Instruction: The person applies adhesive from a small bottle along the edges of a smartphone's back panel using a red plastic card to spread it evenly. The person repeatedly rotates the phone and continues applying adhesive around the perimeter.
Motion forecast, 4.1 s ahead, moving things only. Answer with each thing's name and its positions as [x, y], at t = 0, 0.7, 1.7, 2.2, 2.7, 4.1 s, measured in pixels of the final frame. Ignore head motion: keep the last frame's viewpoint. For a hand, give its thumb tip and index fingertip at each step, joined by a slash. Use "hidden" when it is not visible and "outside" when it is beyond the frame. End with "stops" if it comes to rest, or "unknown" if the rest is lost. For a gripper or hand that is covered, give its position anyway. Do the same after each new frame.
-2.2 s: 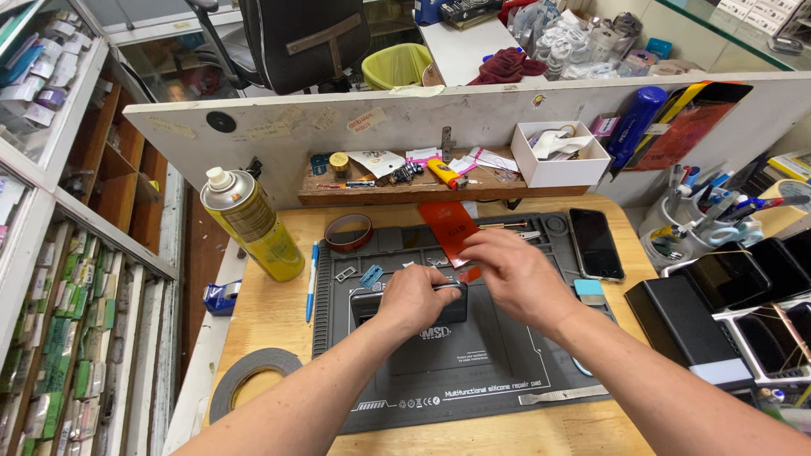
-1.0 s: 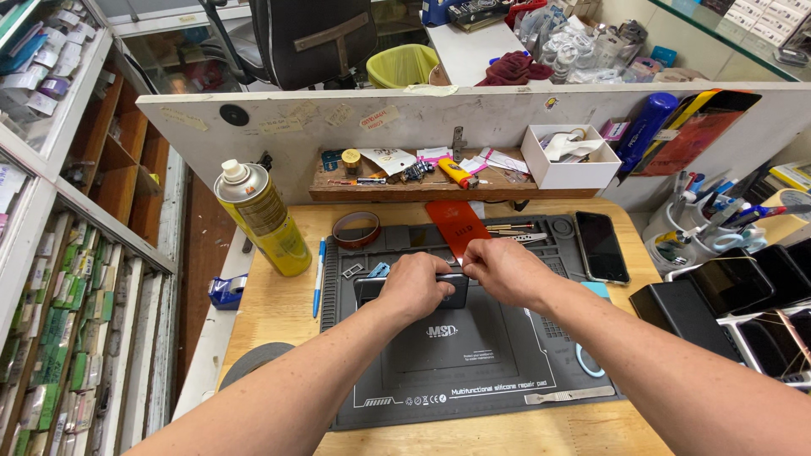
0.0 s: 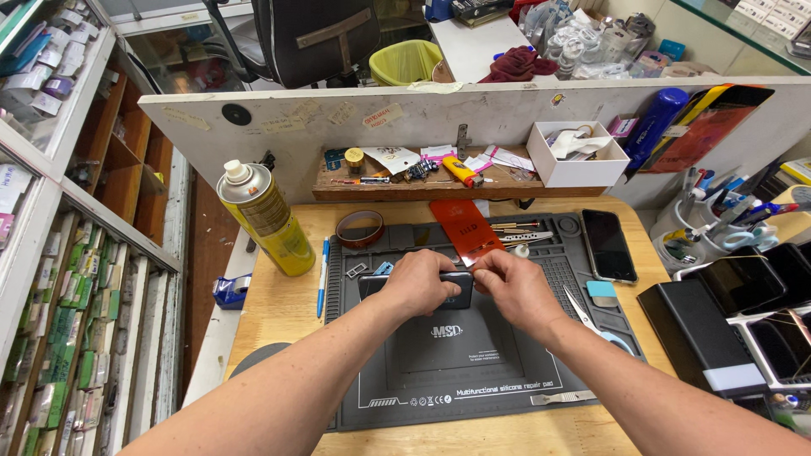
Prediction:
left hand: [457, 292]/[456, 281] [462, 284]/[458, 273] [460, 284]/[454, 271] [460, 285]/[455, 272] [461, 287]/[454, 272] [462, 283]/[458, 262]

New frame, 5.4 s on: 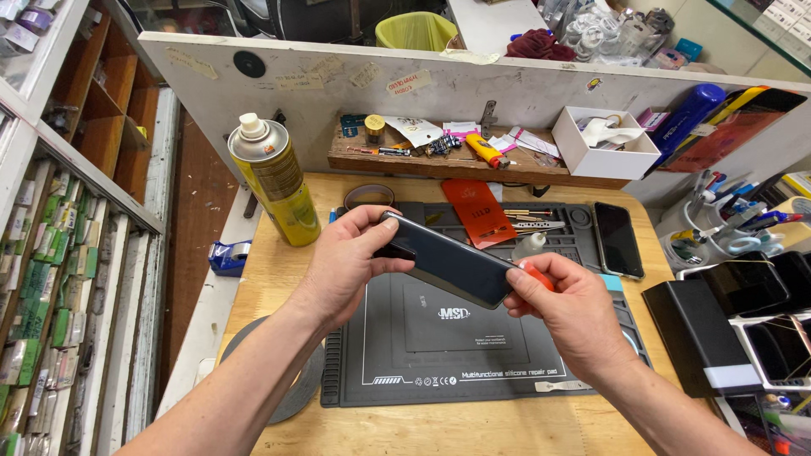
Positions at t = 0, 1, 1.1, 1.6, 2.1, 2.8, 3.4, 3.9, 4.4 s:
dark blue-grey smartphone: [447, 260] [436, 276] [435, 276] [435, 280] [424, 279] [423, 278] stops
narrow red plastic card: [539, 275] [511, 272] [508, 272] [502, 272] [486, 265] hidden hidden hidden hidden
left hand: [391, 220]/[404, 219] [359, 236]/[389, 247] [358, 238]/[389, 250] [426, 256]/[431, 237] [473, 278]/[471, 261] [477, 282]/[470, 260] [471, 281]/[468, 259] [468, 281]/[466, 266] [469, 286]/[472, 258]
right hand: [515, 273]/[512, 275] [489, 272]/[486, 272] [486, 272]/[483, 270] [481, 276]/[477, 268] [490, 266]/[488, 268] [489, 267]/[488, 264] [488, 270]/[491, 267] [484, 269]/[486, 267] [484, 267]/[483, 273]

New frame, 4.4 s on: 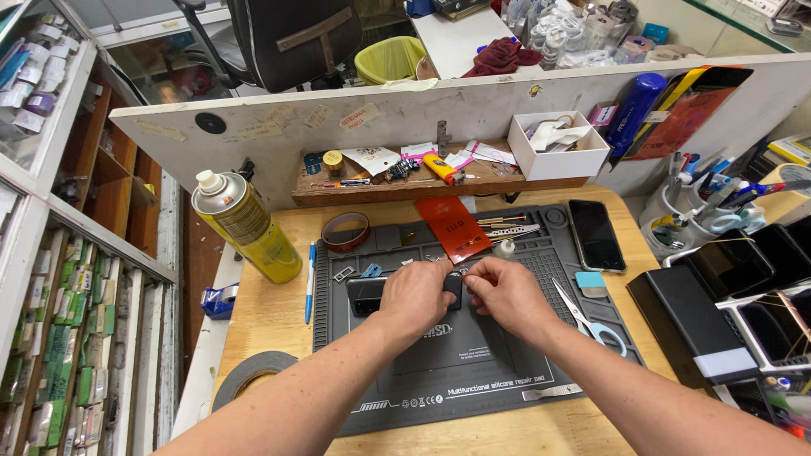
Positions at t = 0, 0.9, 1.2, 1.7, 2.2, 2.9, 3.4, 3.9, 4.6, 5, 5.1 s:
dark blue-grey smartphone: [404, 294] [405, 296] [408, 303] [419, 320] [409, 325] [408, 330] [407, 329] [409, 328] [402, 330] [414, 278] [407, 268]
narrow red plastic card: hidden hidden [485, 276] [460, 247] [438, 244] [436, 246] [436, 246] [439, 247] [459, 279] [449, 233] [454, 256]
small translucent adhesive bottle: [504, 251] [504, 251] [504, 251] [505, 253] [479, 263] [464, 273] [462, 272] [490, 250] [519, 263] [515, 230] [508, 224]
left hand: [452, 301]/[453, 273] [453, 301]/[447, 283] [458, 308]/[451, 277] [456, 291]/[449, 285] [438, 285]/[436, 281] [436, 287]/[433, 282] [437, 287]/[433, 283] [438, 288]/[436, 286] [442, 312]/[424, 290] [440, 276]/[426, 272] [439, 275]/[421, 266]
right hand: [467, 280]/[467, 286] [469, 277]/[475, 277] [482, 290]/[496, 262] [496, 264]/[506, 238] [468, 276]/[470, 253] [456, 286]/[459, 262] [455, 286]/[459, 264] [486, 255]/[482, 243] [514, 268]/[522, 252] [506, 246]/[510, 222] [499, 239]/[498, 209]

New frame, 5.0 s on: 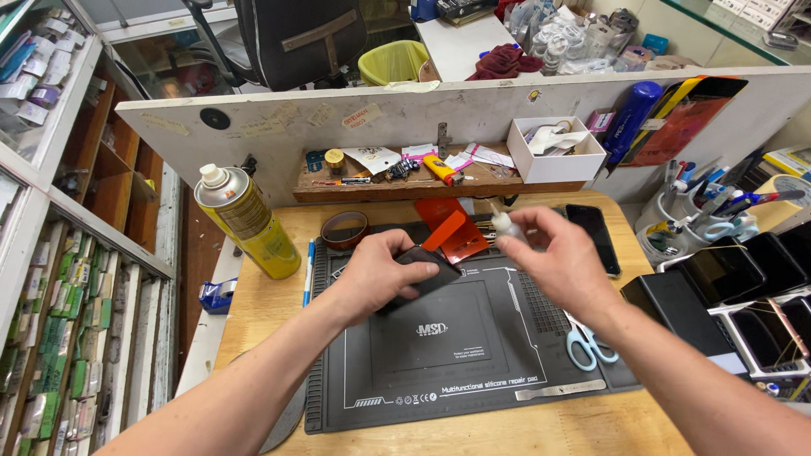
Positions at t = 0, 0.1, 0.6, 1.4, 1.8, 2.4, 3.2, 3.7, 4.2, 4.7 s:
dark blue-grey smartphone: [408, 275] [401, 264] [398, 264] [386, 289] [395, 303] stops
narrow red plastic card: [444, 232] [448, 254] [436, 259] [462, 273] [474, 279] [464, 281] hidden hidden hidden hidden
small translucent adhesive bottle: [508, 229] [500, 223] [478, 250] [516, 240] [508, 259] stops
left hand: [433, 274]/[420, 269] [432, 272]/[415, 264] [432, 271]/[417, 261] [429, 289]/[422, 271] [443, 302]/[438, 290] [443, 303]/[441, 283] [444, 304]/[439, 289] stops
right hand: [499, 245]/[504, 222] [492, 238]/[491, 208] [468, 264]/[454, 236] [510, 242]/[509, 230] [507, 262]/[513, 251] [478, 278]/[471, 258] [457, 287]/[464, 285] [460, 289]/[466, 287] [459, 290]/[462, 297] [458, 288]/[463, 286]

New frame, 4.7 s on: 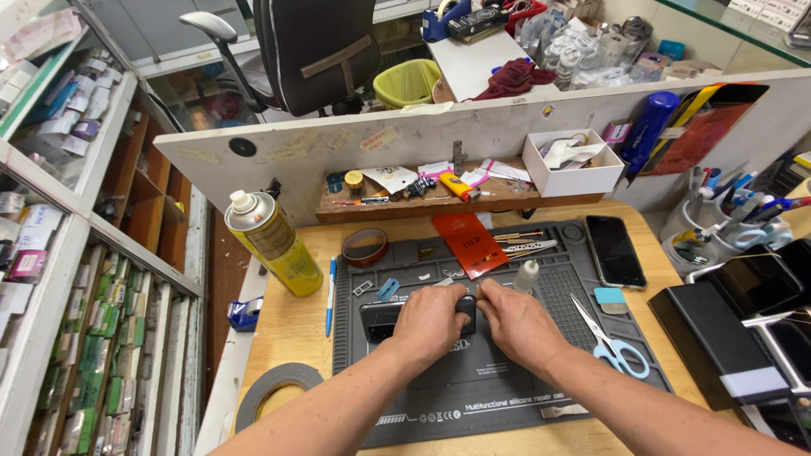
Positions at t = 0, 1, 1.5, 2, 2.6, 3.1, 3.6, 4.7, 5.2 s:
left hand: [466, 318]/[460, 306] [466, 301]/[463, 289] [466, 302]/[460, 292] [467, 324]/[460, 300] [468, 340]/[456, 296] [468, 339]/[456, 296] [467, 340]/[455, 295] [467, 350]/[456, 299] [466, 349]/[455, 296]
right hand: [481, 302]/[486, 300] [485, 299]/[482, 307] [478, 290]/[479, 301] [480, 294]/[480, 297] [473, 294]/[478, 303] [473, 297]/[479, 305] [476, 295]/[477, 305] [472, 305]/[479, 314] [474, 321]/[481, 326]

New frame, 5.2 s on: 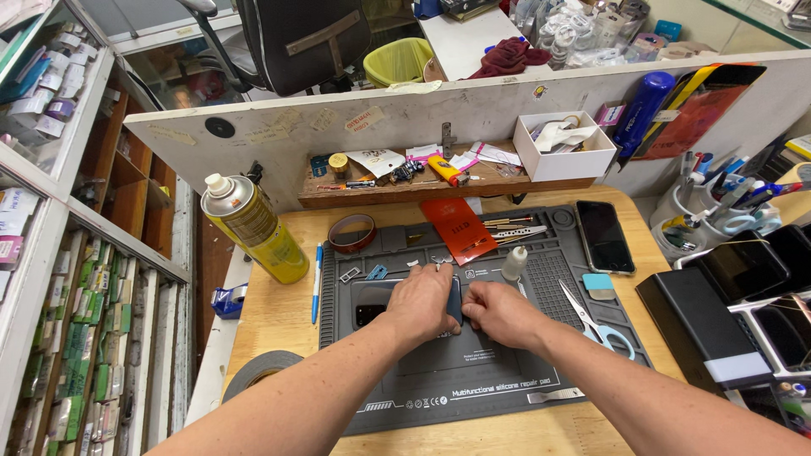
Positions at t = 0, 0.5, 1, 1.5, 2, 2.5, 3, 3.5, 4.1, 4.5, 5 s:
dark blue-grey smartphone: [407, 303] [407, 301] [407, 302] [400, 309] [448, 331] [436, 332] [436, 336] [434, 337] [415, 328] [420, 322] [430, 323]
narrow red plastic card: hidden hidden hidden [470, 316] [436, 242] [444, 243] [448, 245] [447, 246] [458, 253] [478, 262] hidden
small translucent adhesive bottle: [514, 263] [514, 263] [514, 263] [514, 263] [515, 249] [487, 262] [486, 269] [483, 272] [533, 252] [520, 264] hidden
left hand: [454, 335]/[444, 283] [455, 334]/[443, 283] [453, 338]/[444, 286] [452, 315]/[437, 282] [429, 276]/[431, 286] [432, 275]/[437, 287] [434, 276]/[435, 290] [432, 276]/[434, 291] [436, 277]/[419, 274] [463, 297]/[427, 273] [463, 320]/[438, 283]
right hand: [462, 308]/[470, 312] [464, 304]/[470, 311] [464, 316]/[474, 324] [484, 312]/[498, 299] [504, 261]/[514, 244] [486, 276]/[483, 250] [487, 283]/[484, 255] [484, 287]/[481, 258] [526, 257]/[534, 238] [528, 275]/[541, 237] [477, 280]/[477, 277]

